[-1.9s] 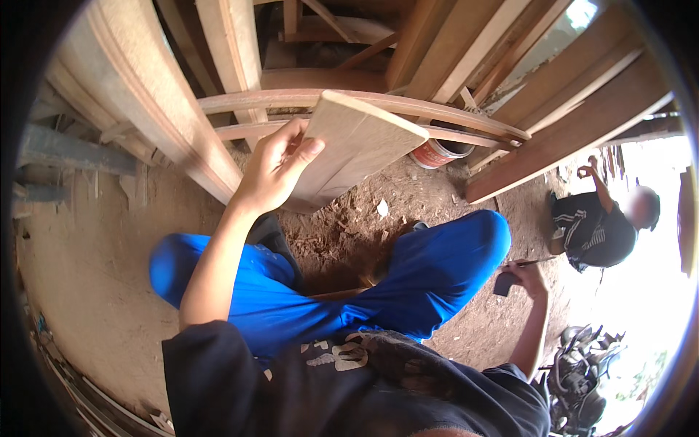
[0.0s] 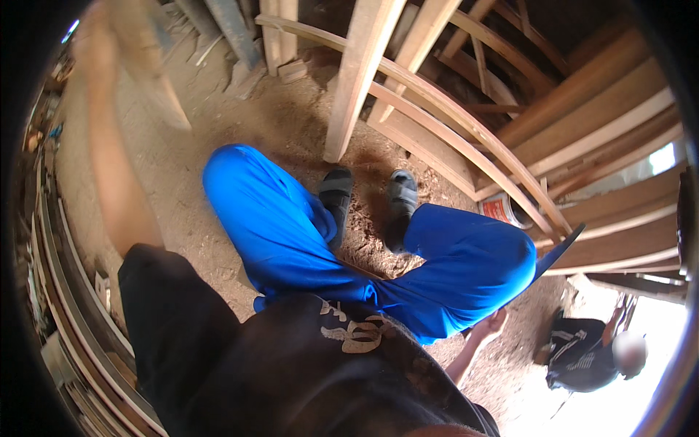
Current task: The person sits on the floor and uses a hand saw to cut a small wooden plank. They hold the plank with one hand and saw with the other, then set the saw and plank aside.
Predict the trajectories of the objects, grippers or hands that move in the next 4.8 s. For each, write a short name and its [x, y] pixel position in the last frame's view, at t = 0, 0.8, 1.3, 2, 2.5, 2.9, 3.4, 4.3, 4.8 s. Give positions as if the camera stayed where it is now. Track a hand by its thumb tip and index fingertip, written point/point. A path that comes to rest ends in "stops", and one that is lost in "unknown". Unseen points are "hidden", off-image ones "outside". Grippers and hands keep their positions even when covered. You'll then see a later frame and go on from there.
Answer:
wooden plank: hidden [246, 132] [243, 176] [237, 205] [232, 198] [233, 188] [233, 186] [227, 188] [232, 200]
hand saw: [535, 273] [368, 204] [345, 203] [325, 186] [317, 177] [318, 169] [319, 178] [321, 168] [323, 175]
right hand: [495, 306]/[500, 302] [421, 302]/[398, 226] [403, 286]/[382, 214] [355, 221]/[339, 192] [342, 221]/[324, 197] [333, 220]/[324, 197] [334, 217]/[336, 194] [325, 201]/[334, 183] [334, 211]/[343, 207]

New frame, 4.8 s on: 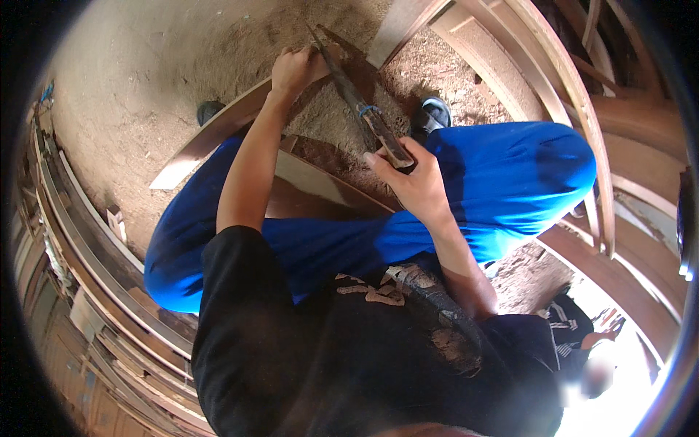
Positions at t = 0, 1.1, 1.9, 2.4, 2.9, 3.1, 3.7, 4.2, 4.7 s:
wooden plank: [235, 117] [237, 115] [233, 117] [236, 116] [237, 114] [237, 113] [243, 107] stops
hand saw: [358, 104] [359, 101] [339, 64] [339, 68] [342, 80] [347, 92] stops
right hand: [369, 160]/[382, 151] [380, 149]/[390, 157] [353, 102]/[365, 110] [352, 107]/[364, 114] [354, 117]/[366, 124] [357, 129]/[369, 136] stops

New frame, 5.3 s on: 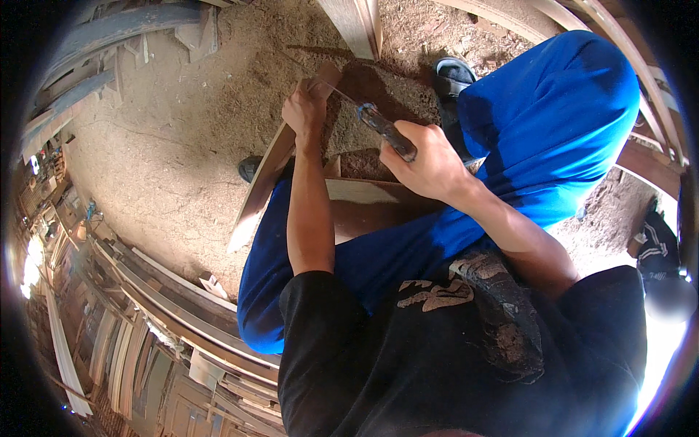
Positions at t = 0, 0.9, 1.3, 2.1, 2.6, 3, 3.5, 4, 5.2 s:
hand saw: [356, 105] [359, 103] [361, 104] [366, 107] [364, 107] [365, 109] [364, 112] [365, 114] [327, 74]
right hand: [386, 146]/[400, 145] [390, 136]/[403, 135] [399, 134]/[410, 136] [403, 140]/[415, 142] [400, 140]/[414, 141] [399, 145]/[415, 147] [399, 150]/[418, 153] [398, 152]/[415, 153] [357, 105]/[369, 96]

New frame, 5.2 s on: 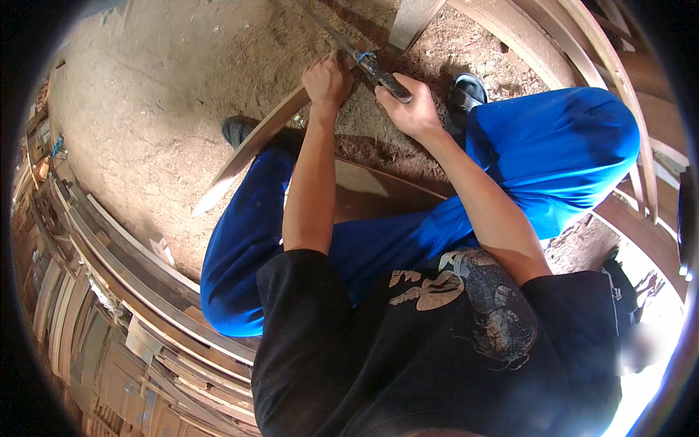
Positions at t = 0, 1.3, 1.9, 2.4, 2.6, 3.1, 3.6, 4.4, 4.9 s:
hand saw: [355, 51] [366, 68] [367, 63] [372, 77] [379, 80] [374, 77] [377, 82] [407, 111] [403, 110]
left hand: [347, 61]/[340, 57] [343, 61]/[336, 55] [351, 58]/[341, 50] [349, 57]/[339, 49] [350, 57]/[341, 49] [345, 57]/[336, 57] [341, 58]/[337, 52] [340, 64]/[325, 60] [344, 65]/[329, 65]
right hand: [376, 90]/[387, 85] [389, 107]/[396, 108] [391, 99]/[399, 101] [398, 115]/[406, 120] [401, 118]/[411, 124] [389, 114]/[403, 115] [395, 123]/[407, 127] [426, 161]/[439, 168] [425, 156]/[436, 167]

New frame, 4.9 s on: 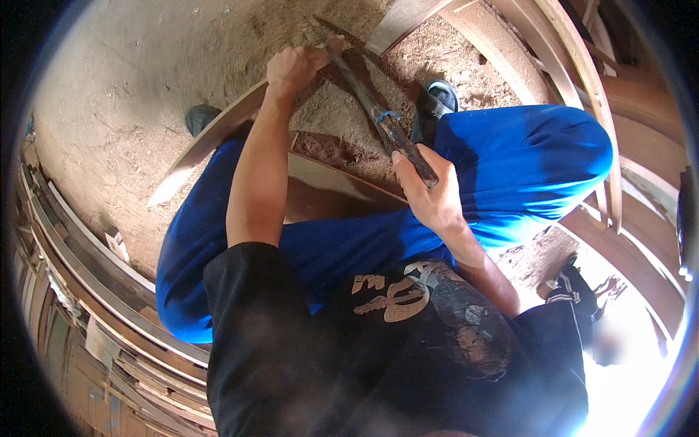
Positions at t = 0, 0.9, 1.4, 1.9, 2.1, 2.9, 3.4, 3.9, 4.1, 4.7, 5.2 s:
hand saw: [378, 111] [350, 51] [343, 51] [342, 46] [347, 57] [345, 59] [352, 67] [362, 85] [357, 69] [372, 101] [366, 92]
right hand: [396, 159]/[406, 172] [369, 81]/[375, 88] [363, 77]/[365, 84] [359, 72]/[364, 77] [369, 87]/[374, 95] [367, 89]/[374, 98] [373, 101]/[381, 110] [382, 121]/[392, 130] [380, 104]/[390, 114] [393, 144]/[400, 152] [383, 139]/[395, 149]

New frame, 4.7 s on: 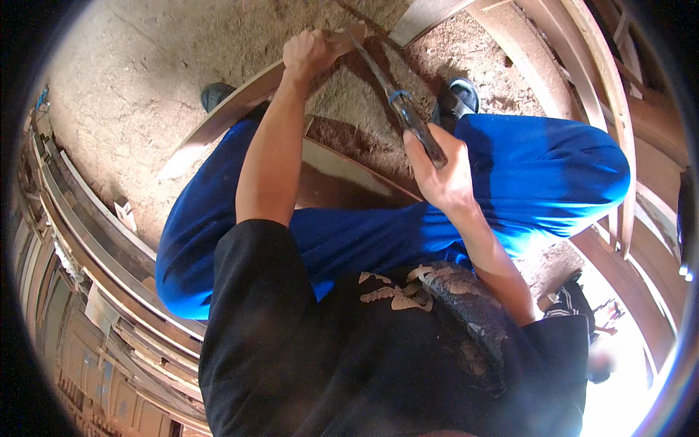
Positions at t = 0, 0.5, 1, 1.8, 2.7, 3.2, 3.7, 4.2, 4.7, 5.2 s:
hand saw: [391, 93] [385, 84] [402, 104] [401, 86] [366, 37] [374, 54] [381, 64] [375, 60] [392, 106] [393, 106]
left hand: [344, 46]/[320, 40] [343, 44]/[318, 37] [340, 47]/[324, 37] [346, 49]/[327, 40] [339, 49]/[329, 42] stops
right hand: [408, 140]/[415, 148] [398, 133]/[410, 144] [412, 154]/[424, 167] [433, 121]/[432, 140] [375, 65]/[395, 59] [389, 84]/[392, 91] [399, 102]/[404, 114] [397, 105]/[403, 118] [405, 153]/[414, 169] [406, 158]/[415, 172]

